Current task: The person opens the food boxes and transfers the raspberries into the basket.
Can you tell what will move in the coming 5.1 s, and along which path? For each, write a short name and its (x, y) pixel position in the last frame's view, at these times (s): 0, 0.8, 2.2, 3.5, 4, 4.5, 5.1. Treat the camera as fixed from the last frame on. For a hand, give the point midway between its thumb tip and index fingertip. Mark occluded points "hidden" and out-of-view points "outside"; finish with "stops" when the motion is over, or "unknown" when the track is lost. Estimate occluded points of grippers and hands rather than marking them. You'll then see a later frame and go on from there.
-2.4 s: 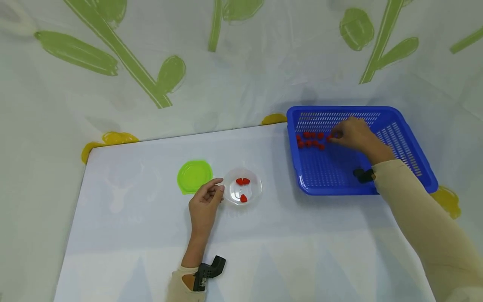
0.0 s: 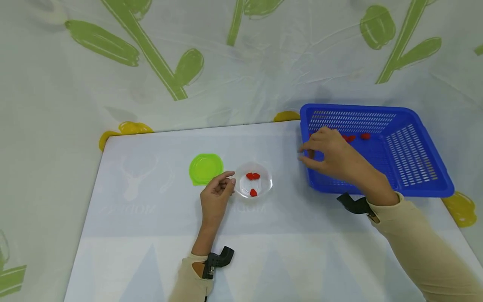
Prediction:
red raspberry: (254, 193) (254, 193) (251, 184) (294, 158) (320, 143) (339, 136) (350, 133)
right hand: (299, 159) (255, 186) (251, 187) (294, 163) (321, 147) (338, 140) (351, 137)

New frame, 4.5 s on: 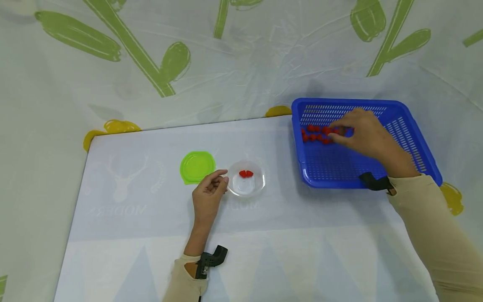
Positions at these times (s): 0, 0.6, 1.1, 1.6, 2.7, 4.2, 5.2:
red raspberry: (331, 131) (342, 128) (345, 132) (342, 136) hidden (340, 138) (340, 138)
right hand: (330, 135) (343, 131) (344, 135) (343, 137) (325, 134) (246, 176) (243, 170)

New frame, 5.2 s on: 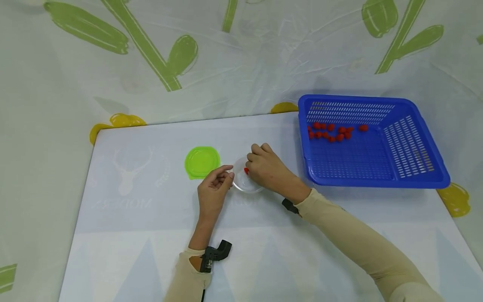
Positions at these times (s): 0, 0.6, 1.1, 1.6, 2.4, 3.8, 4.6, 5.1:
red raspberry: hidden hidden (260, 163) (296, 149) (348, 124) (357, 135) stops
right hand: (249, 167) (248, 170) (260, 166) (297, 153) (347, 128) (358, 135) (353, 127) (321, 136)

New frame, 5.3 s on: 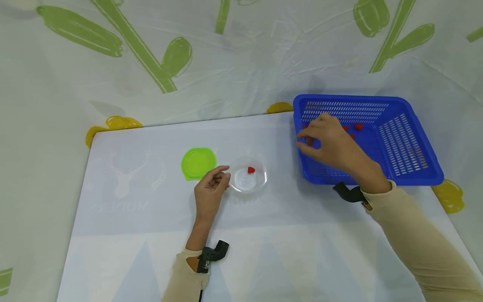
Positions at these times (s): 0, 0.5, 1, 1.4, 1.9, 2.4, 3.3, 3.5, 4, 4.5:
red raspberry: (251, 169) (251, 169) (250, 169) (250, 169) (251, 170) (282, 152) (341, 128) (349, 127) (358, 125) (362, 128)
right hand: (298, 145) (259, 167) (250, 169) (249, 165) (250, 170) (282, 156) (341, 133) (350, 129) (361, 125) (362, 130)

